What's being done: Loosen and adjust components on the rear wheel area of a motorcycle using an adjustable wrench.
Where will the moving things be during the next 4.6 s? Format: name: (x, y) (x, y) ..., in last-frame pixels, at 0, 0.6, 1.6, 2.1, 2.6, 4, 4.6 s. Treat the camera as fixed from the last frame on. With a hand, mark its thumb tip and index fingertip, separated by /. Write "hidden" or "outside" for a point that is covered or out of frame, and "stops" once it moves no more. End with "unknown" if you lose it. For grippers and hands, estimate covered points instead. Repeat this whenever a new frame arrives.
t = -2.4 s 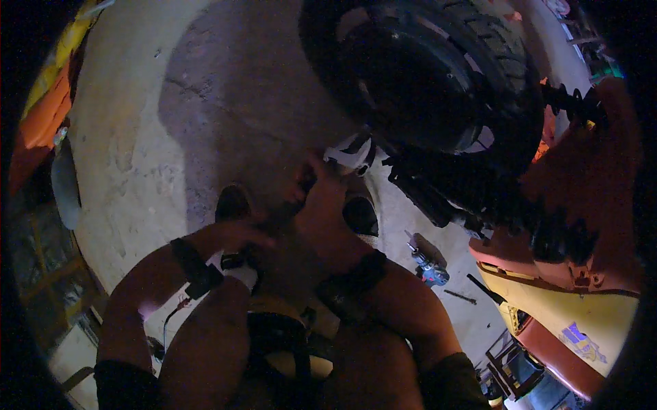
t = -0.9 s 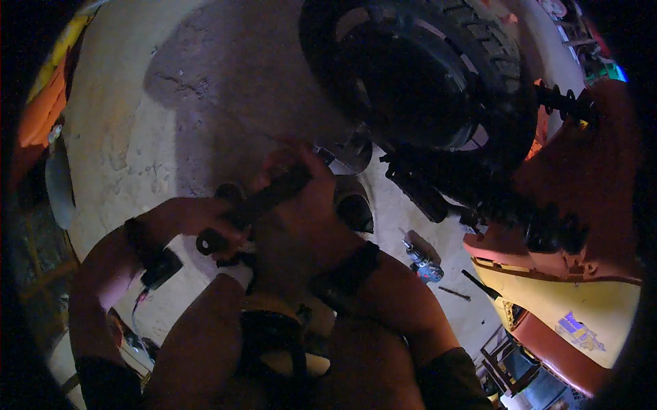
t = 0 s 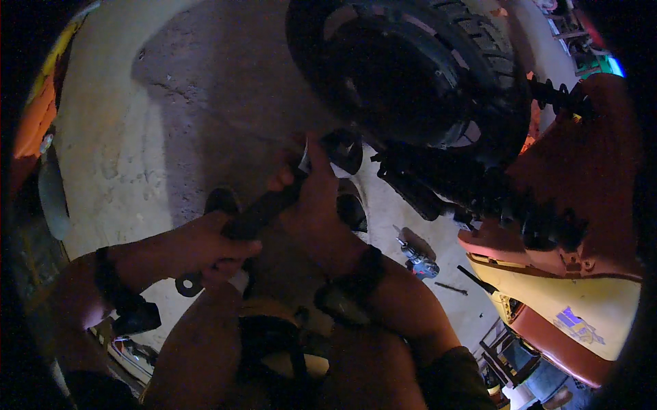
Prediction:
large adjustable wrench with black handle: (269, 208) (291, 212) (276, 205) (289, 219) (280, 218) stops
left hand: (261, 245)/(233, 255) (284, 264)/(268, 258) (267, 259)/(257, 258) (281, 245)/(270, 249) (273, 240)/(267, 244) (280, 241)/(274, 245) (277, 237)/(272, 241)
right hand: (313, 135)/(295, 138) (331, 139)/(295, 138) (292, 154)/(275, 170) (305, 191)/(303, 192) (291, 197)/(286, 192) (293, 199)/(292, 189) (294, 209)/(291, 196)

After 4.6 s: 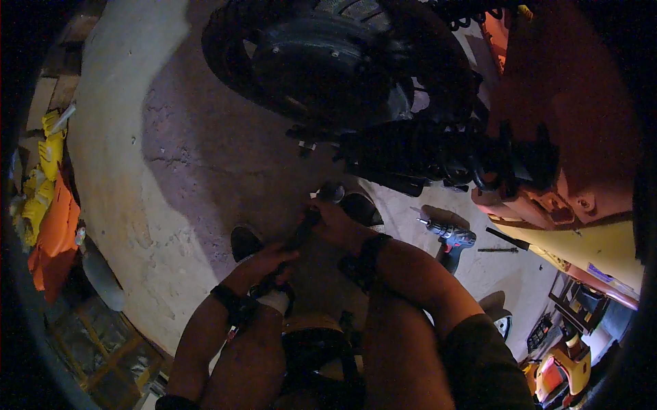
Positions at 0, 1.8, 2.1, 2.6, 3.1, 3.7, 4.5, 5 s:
large adjustable wrench with black handle: (300, 236) (298, 238) (297, 237) (304, 235) (299, 236) (296, 237) (298, 237) (285, 212)
left hand: (299, 253)/(297, 258) (296, 255)/(301, 254) (296, 254)/(293, 261) (302, 253)/(301, 258) (298, 252)/(295, 256) (294, 253)/(291, 256) (299, 258)/(294, 258) (274, 230)/(271, 214)
right hand: (311, 222)/(304, 211) (309, 223)/(301, 217) (304, 219)/(298, 212) (312, 205)/(307, 208) (305, 210)/(301, 212) (304, 202)/(300, 208) (304, 215)/(300, 213) (318, 228)/(312, 214)

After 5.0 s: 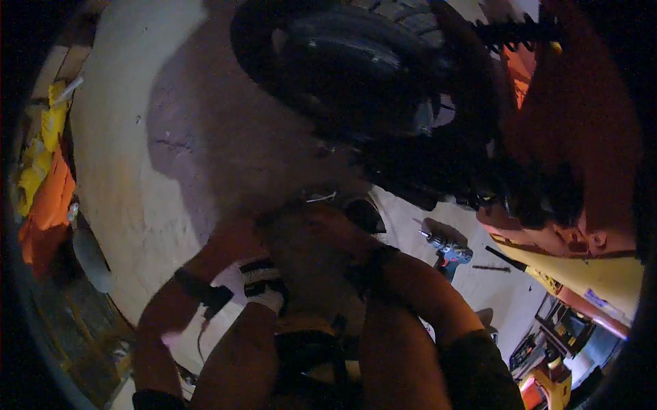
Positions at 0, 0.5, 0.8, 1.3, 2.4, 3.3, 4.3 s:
large adjustable wrench with black handle: (279, 212) (206, 191) (208, 166) (213, 146) (237, 129) (232, 155) (229, 136)
left hand: (267, 229)/(265, 213) (185, 203)/(169, 190) (173, 184)/(157, 168) (182, 168)/(168, 157) (236, 148)/(222, 136) (223, 168)/(210, 155) (223, 147)/(212, 135)
right hand: (311, 231)/(305, 216) (305, 233)/(296, 224) (307, 234)/(294, 228) (306, 226)/(296, 213) (308, 234)/(295, 219) (308, 235)/(294, 223) (305, 224)/(294, 210)

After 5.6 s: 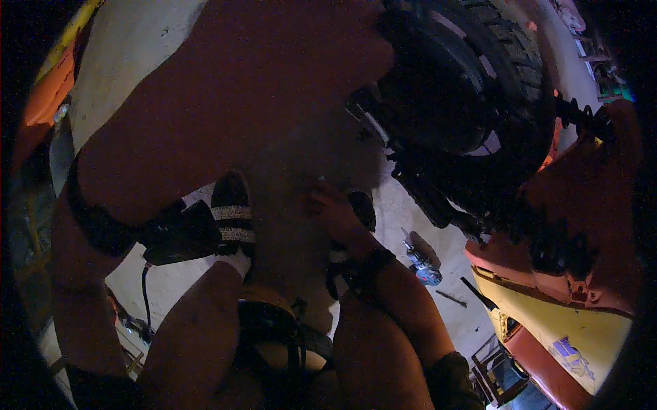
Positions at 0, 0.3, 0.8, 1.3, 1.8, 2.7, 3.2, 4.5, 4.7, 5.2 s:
large adjustable wrench with black handle: (354, 100) (358, 90) (346, 82) (327, 118) (313, 149) (271, 81) (288, 77) (324, 120) (307, 115) (278, 86)
left hand: (308, 53)/(307, 30) (338, 57)/(338, 34) (322, 58)/(318, 38) (322, 128)/(319, 117) (305, 154)/(300, 134) (259, 71)/(240, 67) (274, 65)/(269, 59) (312, 127)/(310, 117) (306, 121)/(309, 111) (258, 75)/(259, 67)
right hand: (312, 212)/(304, 191) (317, 216)/(308, 207) (311, 216)/(300, 205) (317, 205)/(307, 196) (310, 215)/(302, 202) (316, 198)/(309, 182) (324, 198)/(314, 183) (310, 212)/(302, 198) (311, 211)/(304, 191) (312, 215)/(302, 203)

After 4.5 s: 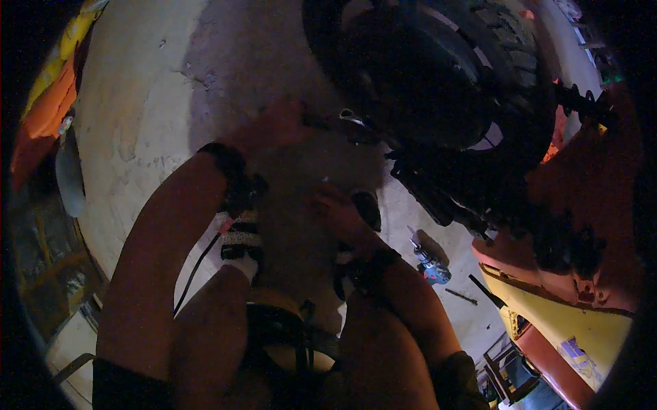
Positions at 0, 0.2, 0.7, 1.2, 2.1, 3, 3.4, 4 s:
large adjustable wrench with black handle: (323, 123) (306, 119) (275, 91) (267, 86) (284, 71) (291, 84) (308, 99) (323, 128)
left hand: (312, 130)/(309, 121) (305, 125)/(308, 115) (254, 82)/(254, 74) (243, 75)/(243, 68) (259, 58)/(259, 52) (272, 78)/(272, 71) (291, 91)/(287, 82) (316, 136)/(312, 123)
right hand: (314, 215)/(305, 201) (315, 214)/(308, 195) (316, 218)/(306, 207) (314, 211)/(310, 187) (323, 196)/(316, 185) (316, 197)/(309, 187) (318, 213)/(308, 202) (320, 214)/(310, 203)

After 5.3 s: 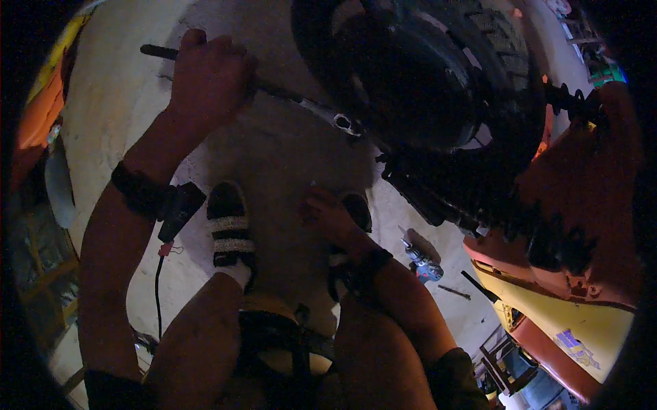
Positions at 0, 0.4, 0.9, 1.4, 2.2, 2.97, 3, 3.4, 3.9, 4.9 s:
large adjustable wrench with black handle: (262, 87) (269, 69) (307, 85) (283, 100) (288, 140) (246, 126) (242, 126) (260, 117) (263, 117) (265, 107)
left hand: (242, 77)/(238, 71) (254, 48)/(250, 46) (299, 64)/(295, 61) (271, 89)/(269, 87) (302, 151)/(290, 139) (251, 134)/(241, 124) (247, 134)/(237, 124) (251, 116)/(240, 112) (249, 109)/(240, 106) (253, 103)/(245, 96)
right hand: (307, 217)/(299, 200) (298, 211)/(293, 198) (303, 209)/(298, 197) (300, 207)/(298, 194) (301, 202)/(294, 191) (305, 201)/(299, 195) (303, 202)/(297, 196) (311, 202)/(305, 194) (299, 204)/(294, 191) (306, 197)/(299, 194)

